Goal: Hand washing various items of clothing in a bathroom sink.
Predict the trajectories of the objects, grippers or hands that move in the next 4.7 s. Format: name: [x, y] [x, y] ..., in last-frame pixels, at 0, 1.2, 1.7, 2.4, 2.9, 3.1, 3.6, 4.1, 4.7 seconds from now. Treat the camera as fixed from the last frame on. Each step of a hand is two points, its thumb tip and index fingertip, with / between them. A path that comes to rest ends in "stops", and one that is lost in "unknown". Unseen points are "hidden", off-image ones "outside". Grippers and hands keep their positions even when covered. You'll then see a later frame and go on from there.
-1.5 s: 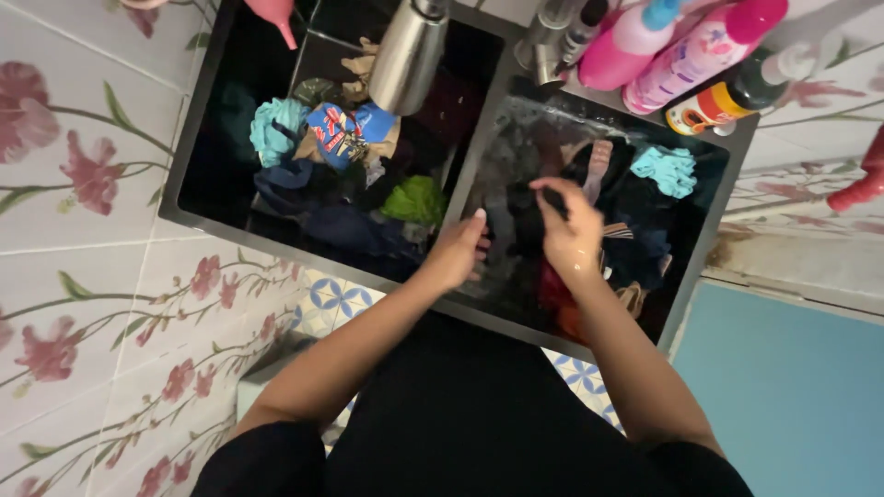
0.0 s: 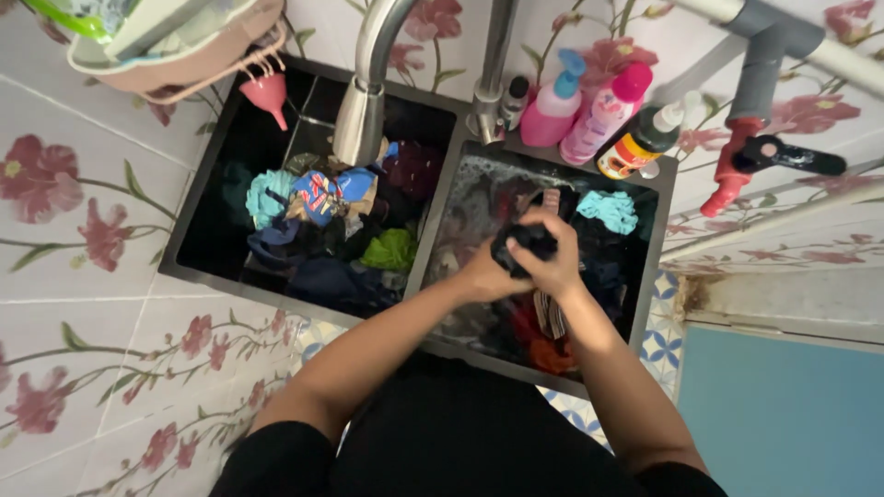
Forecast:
small black garment: [525, 247] [394, 207] stops
cream cloth: hidden [472, 267] [478, 254] [525, 263] [504, 228] [500, 248] [492, 252] [347, 227] [335, 232]
pink, tan and white garment bundle: hidden hidden hidden hidden hidden hidden hidden [454, 271] [460, 246]
left hand: [536, 287]/[540, 243] [406, 256]/[400, 243] [468, 280]/[452, 220] [541, 292]/[541, 259] [528, 245]/[528, 229] [515, 251]/[514, 227] [510, 268]/[505, 240] [367, 242]/[323, 212] [416, 255]/[408, 231]
right hand: [513, 248]/[522, 230] [482, 285]/[484, 241] [500, 239]/[492, 227] [558, 248]/[526, 216] [533, 245]/[475, 238] [543, 261]/[489, 243] [481, 285]/[479, 253] [463, 300]/[464, 262] [459, 260]/[460, 226]

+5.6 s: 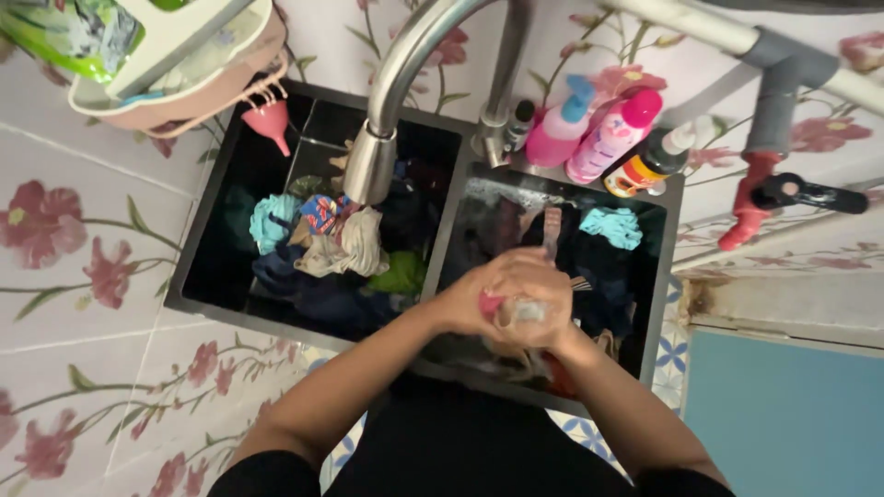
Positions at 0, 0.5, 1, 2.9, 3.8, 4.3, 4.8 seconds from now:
pink, tan and white garment bundle: [514, 312] [548, 286] [539, 264] [260, 245] stops
dark underwear with red-striped waistband: hidden hidden hidden hidden [517, 286] [491, 318] [501, 291]
left hand: [520, 343]/[540, 252] [550, 281]/[548, 230] [535, 241]/[525, 198] [405, 268]/[404, 257] [483, 297]/[486, 260] [474, 312]/[474, 280] [499, 329]/[487, 241]
right hand: [498, 304]/[501, 294] [592, 275]/[568, 205] [596, 284]/[514, 259] [497, 272]/[483, 253] [545, 283]/[538, 242] [466, 289]/[463, 281] [521, 294]/[515, 298]

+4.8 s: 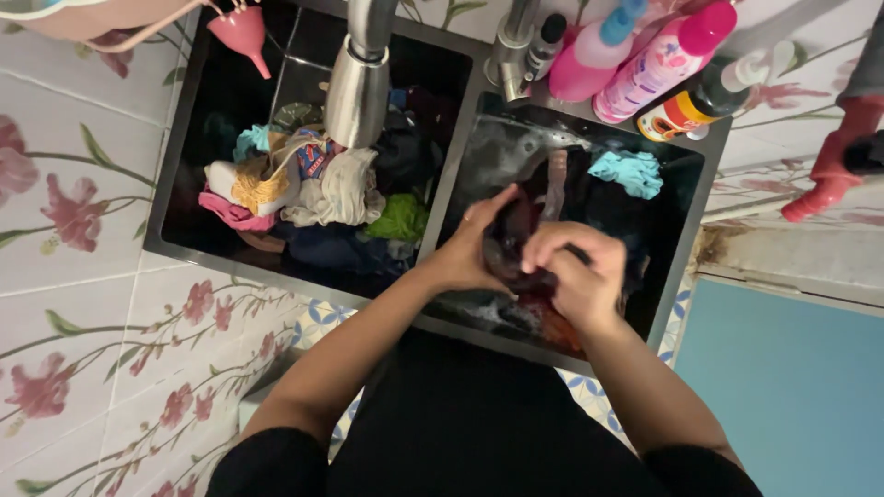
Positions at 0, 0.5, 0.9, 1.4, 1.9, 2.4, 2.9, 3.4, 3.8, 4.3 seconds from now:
dark underwear with red-striped waistband: [518, 248] [499, 236] [538, 234] [535, 250] [561, 226] [518, 196] [519, 222] [330, 182] [365, 194] [365, 194]
dark garment with mauve band: [555, 186] [555, 186] [555, 186] [555, 186] [555, 186] [555, 186] [555, 186] [547, 216] [507, 239] hidden
left hand: [512, 286]/[504, 189] [526, 245]/[516, 210] [546, 278]/[546, 230] [531, 319]/[544, 257] [563, 274]/[567, 235] [550, 238]/[543, 215] [524, 253]/[514, 207] [368, 214]/[320, 197] [407, 221]/[347, 179] [420, 235]/[391, 191]
right hand: [542, 254]/[535, 259] [536, 248]/[554, 200] [522, 250]/[541, 198] [538, 254]/[545, 220] [566, 240]/[555, 175] [575, 256]/[516, 225] [477, 275]/[486, 235] [536, 248]/[560, 196] [504, 253]/[510, 243] [533, 318]/[506, 263]

